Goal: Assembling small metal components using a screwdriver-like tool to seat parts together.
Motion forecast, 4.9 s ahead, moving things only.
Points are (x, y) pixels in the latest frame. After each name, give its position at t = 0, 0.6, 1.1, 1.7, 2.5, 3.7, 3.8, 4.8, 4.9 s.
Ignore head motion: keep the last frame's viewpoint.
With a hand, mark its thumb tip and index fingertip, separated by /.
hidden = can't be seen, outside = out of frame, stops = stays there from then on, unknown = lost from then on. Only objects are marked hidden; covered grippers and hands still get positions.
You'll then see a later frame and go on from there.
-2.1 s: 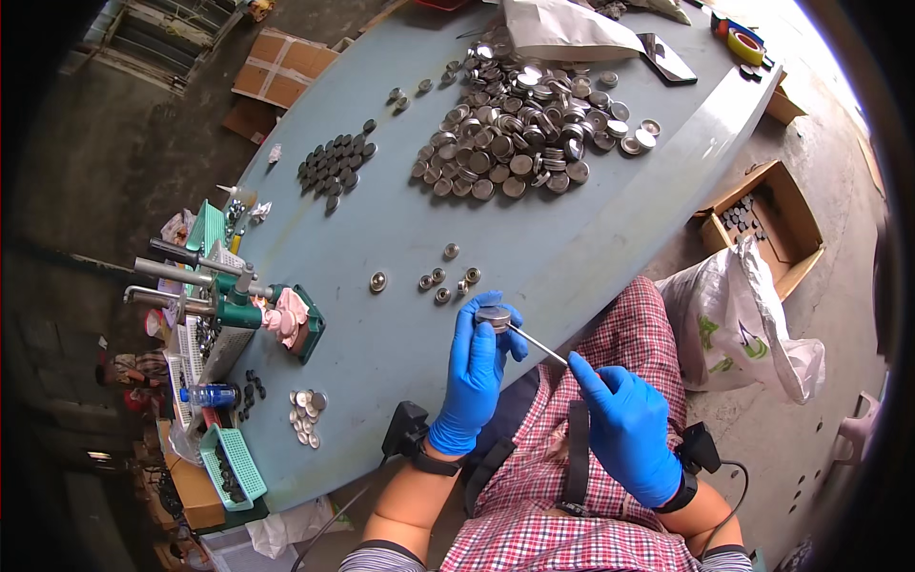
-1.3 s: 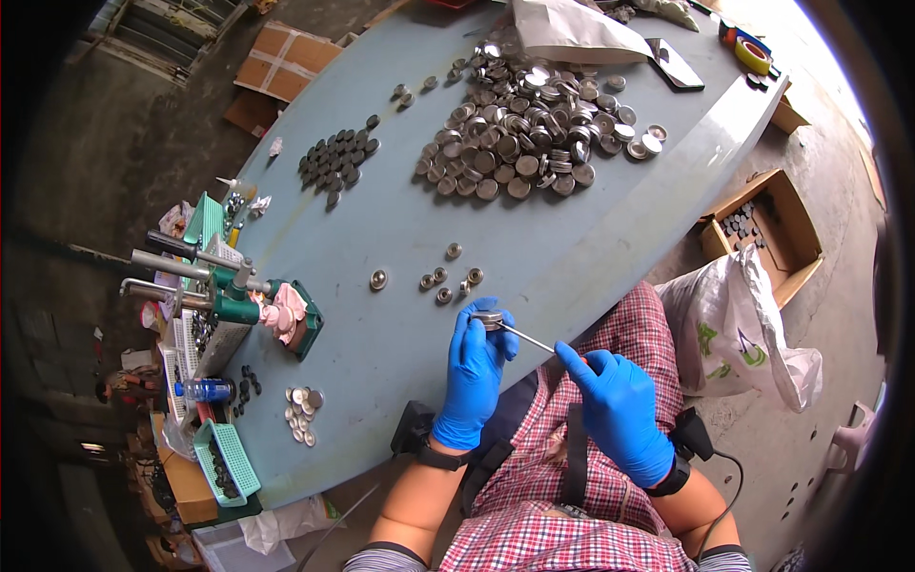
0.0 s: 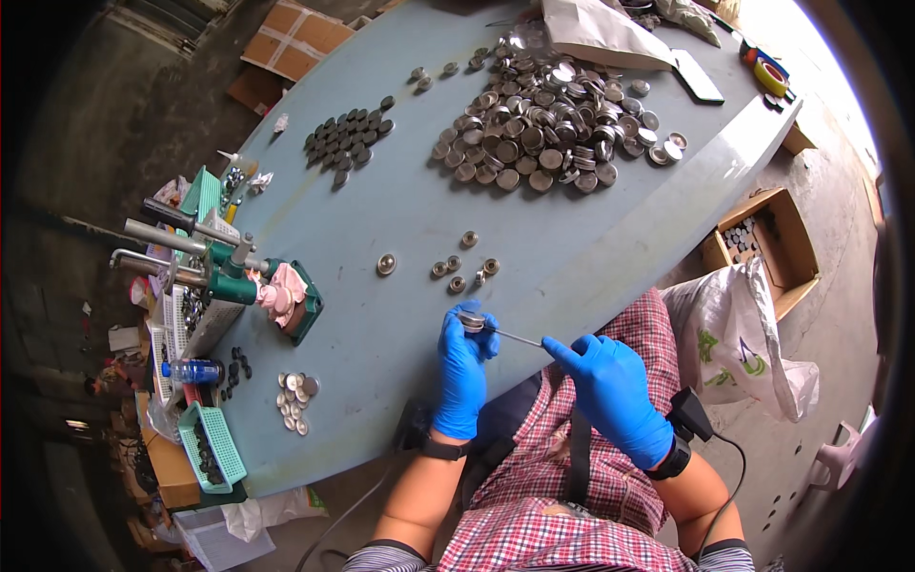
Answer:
orange-handled screwdriver: (548, 346) (552, 344) (534, 354) (552, 341) (522, 355) (535, 352) (538, 346) (599, 316) (599, 316)
shallow silver metal shell: hidden hidden hidden hidden hidden (441, 278) (427, 285) (329, 370) (329, 370)
left hand: (454, 315)/(475, 306) (464, 316)/(490, 312) (458, 321)/(475, 311) (478, 320)/(489, 304) (454, 312)/(474, 300) (436, 286)/(435, 286) (419, 291)/(419, 293) (462, 307)/(467, 303) (459, 306)/(465, 304)
right hand: (579, 372)/(551, 342) (584, 368)/(554, 339) (558, 386)/(537, 347) (585, 361)/(555, 336) (543, 379)/(523, 348) (544, 370)/(530, 353) (549, 365)/(536, 347) (607, 332)/(595, 317) (605, 334)/(594, 318)

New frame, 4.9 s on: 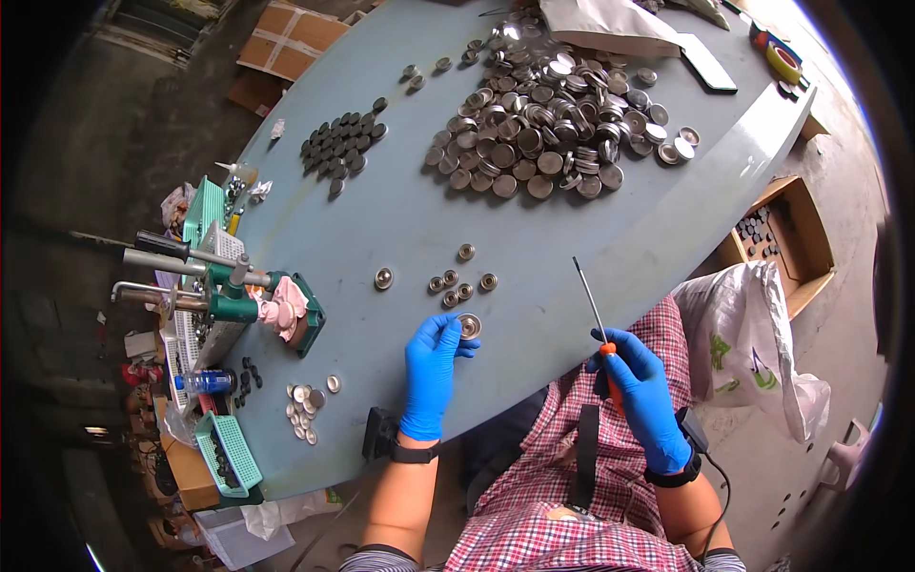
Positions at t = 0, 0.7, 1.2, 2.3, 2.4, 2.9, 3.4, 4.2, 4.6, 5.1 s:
orange-handled screwdriver: (603, 333) (589, 343) (609, 344) (592, 378) (591, 380) (574, 399) (549, 400) (524, 390) (518, 389) (518, 372)
round metal cap with center socket: (467, 326) (380, 242) stops
round metal cap with center socket: hidden hidden (501, 196) (502, 338) (498, 344) (491, 358) (473, 352) (467, 337) stops
left hand: (457, 322)/(464, 318) (419, 236)/(419, 227) (511, 206)/(501, 188) (487, 341)/(513, 307) (485, 348)/(515, 313) (495, 364)/(516, 334) (456, 358)/(485, 326) (445, 335)/(468, 319) stops
right hand: (609, 353)/(598, 334) (593, 365)/(584, 343) (614, 367)/(606, 341) (617, 405)/(602, 372) (618, 408)/(601, 374) (610, 430)/(583, 392) (570, 433)/(554, 398) (533, 419)/(526, 386) (524, 421)/(521, 387) (535, 401)/(520, 369)

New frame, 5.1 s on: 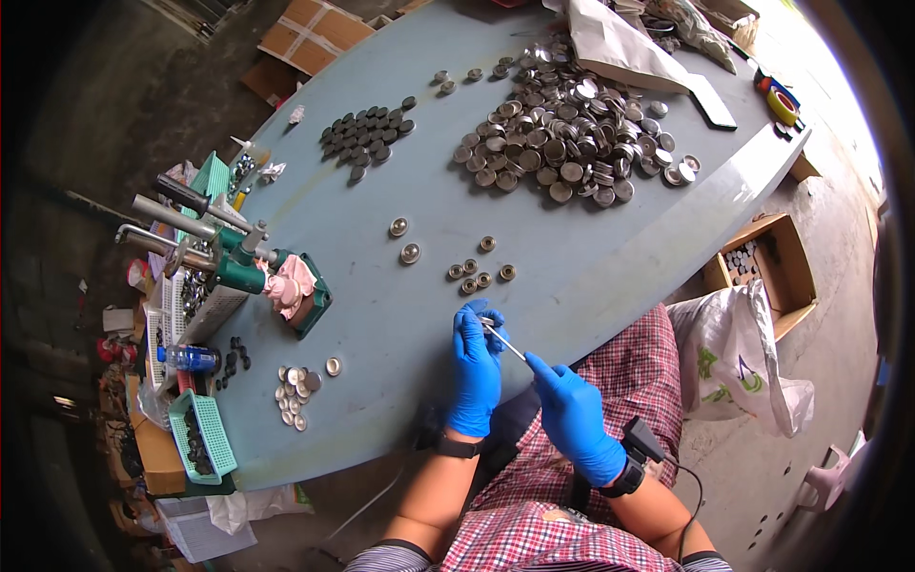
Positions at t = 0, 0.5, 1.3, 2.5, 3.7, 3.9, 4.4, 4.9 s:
orange-handled screwdriver: (528, 360) (485, 340) (580, 302) (579, 382) (522, 391) (529, 372) (529, 380) (545, 391)
round metal cap with center socket: (485, 325) (436, 300) (422, 286) stops
shallow silver metal shell: hidden (443, 329) (326, 400) stops
round silver metal cap: hidden hidden hidden (490, 352) (461, 334) (491, 340) (470, 347) (484, 374)
left hand: (467, 314)/(489, 308) (432, 313)/(436, 293) (405, 273)/(403, 251) (469, 348)/(501, 327) (446, 334)/(465, 310) (473, 346)/(488, 323) (451, 338)/(475, 325) (474, 363)/(493, 372)
right hand: (542, 390)/(531, 357) (490, 351)/(483, 337) (586, 317)/(573, 302) (608, 412)/(584, 377) (533, 419)/(524, 386) (531, 399)/(524, 372) (547, 398)/(535, 374) (547, 399)/(555, 398)

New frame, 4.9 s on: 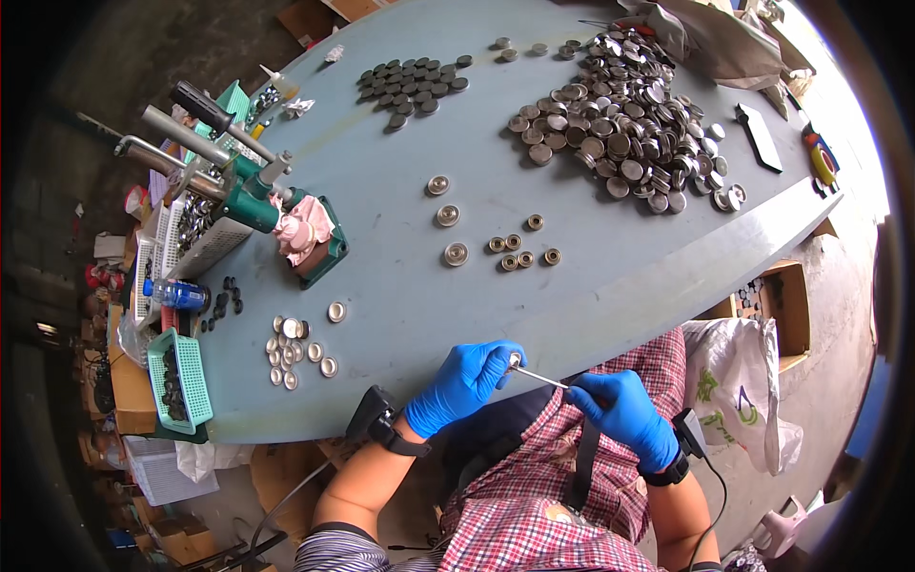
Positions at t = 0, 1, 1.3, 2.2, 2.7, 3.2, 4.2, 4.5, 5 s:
orange-handled screwdriver: (568, 388) (553, 351) (514, 317) (660, 340) (671, 346) (657, 364) (645, 381) stops
round silver metal cap: (512, 360) (431, 311) hidden hidden hidden hidden hidden hidden hidden
round metal cap with center socket: hidden hidden hidden (656, 179) (628, 201) (629, 291) (605, 316) stops
left hand: (506, 348)/(519, 360) (425, 315)/(425, 299) (330, 316)/(322, 308) (652, 216)/(655, 196) (629, 208)/(632, 193) (620, 299)/(633, 289) (608, 327)/(612, 315) (605, 329)/(610, 320) (606, 333)/(619, 316)
right hand: (569, 396)/(575, 396) (556, 353)/(534, 358) (514, 309)/(498, 312) (665, 356)/(649, 335) (669, 361)/(665, 337) (646, 395)/(663, 362) (645, 415)/(655, 377) (639, 427)/(643, 391) (640, 422)/(647, 390)

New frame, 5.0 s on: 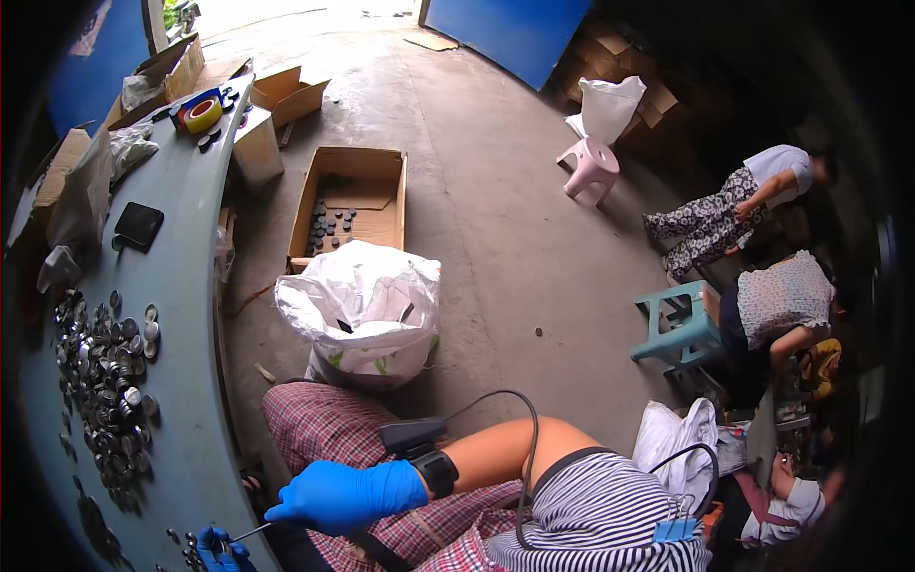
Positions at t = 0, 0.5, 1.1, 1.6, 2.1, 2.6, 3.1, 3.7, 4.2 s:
orange-handled screwdriver: (272, 523) (289, 511) (289, 539) (291, 545) (287, 552) (286, 555) (283, 550) (284, 537) (277, 528)
round metal cap with center socket: (219, 545) (210, 548) outside outside outside outside outside outside outside
left hand: (227, 548)/(215, 530) (219, 555)/(222, 527) outside/(234, 549) outside/(238, 554) outside/(228, 553) outside/(232, 549) outside/(235, 554) outside outside
right hand: (310, 523)/(278, 518) (332, 516)/(283, 510) (325, 524)/(276, 536) (327, 532)/(279, 544) (314, 561)/(286, 552) (306, 557)/(279, 549) (304, 553)/(280, 548) (301, 541)/(290, 538) (291, 531)/(279, 526)

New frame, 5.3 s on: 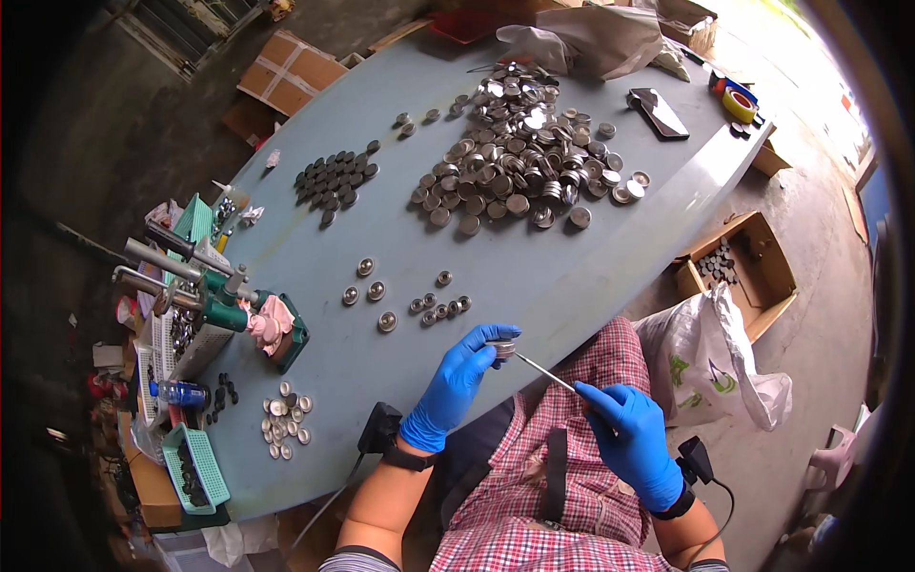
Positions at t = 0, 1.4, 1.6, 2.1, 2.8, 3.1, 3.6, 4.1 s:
orange-handled screwdriver: (575, 392) (533, 404) (530, 410) (530, 397) (519, 402) (515, 397) (507, 392) (513, 397)
round silver metal cap: (500, 349) (482, 367) (473, 373) (462, 370) (461, 377) (458, 382) (448, 379) (453, 395)
left hand: (496, 350)/(512, 332) (460, 357)/(490, 344) (459, 354)/(486, 353) (444, 354)/(465, 355) (448, 362)/(474, 367) (442, 360)/(471, 372) (432, 363)/(464, 364) (444, 368)/(467, 392)
right hand: (589, 417)/(581, 385) (543, 429)/(536, 399) (551, 433)/(533, 406) (551, 416)/(530, 391) (541, 420)/(519, 396) (533, 417)/(514, 394) (539, 409)/(509, 385) (542, 408)/(508, 392)

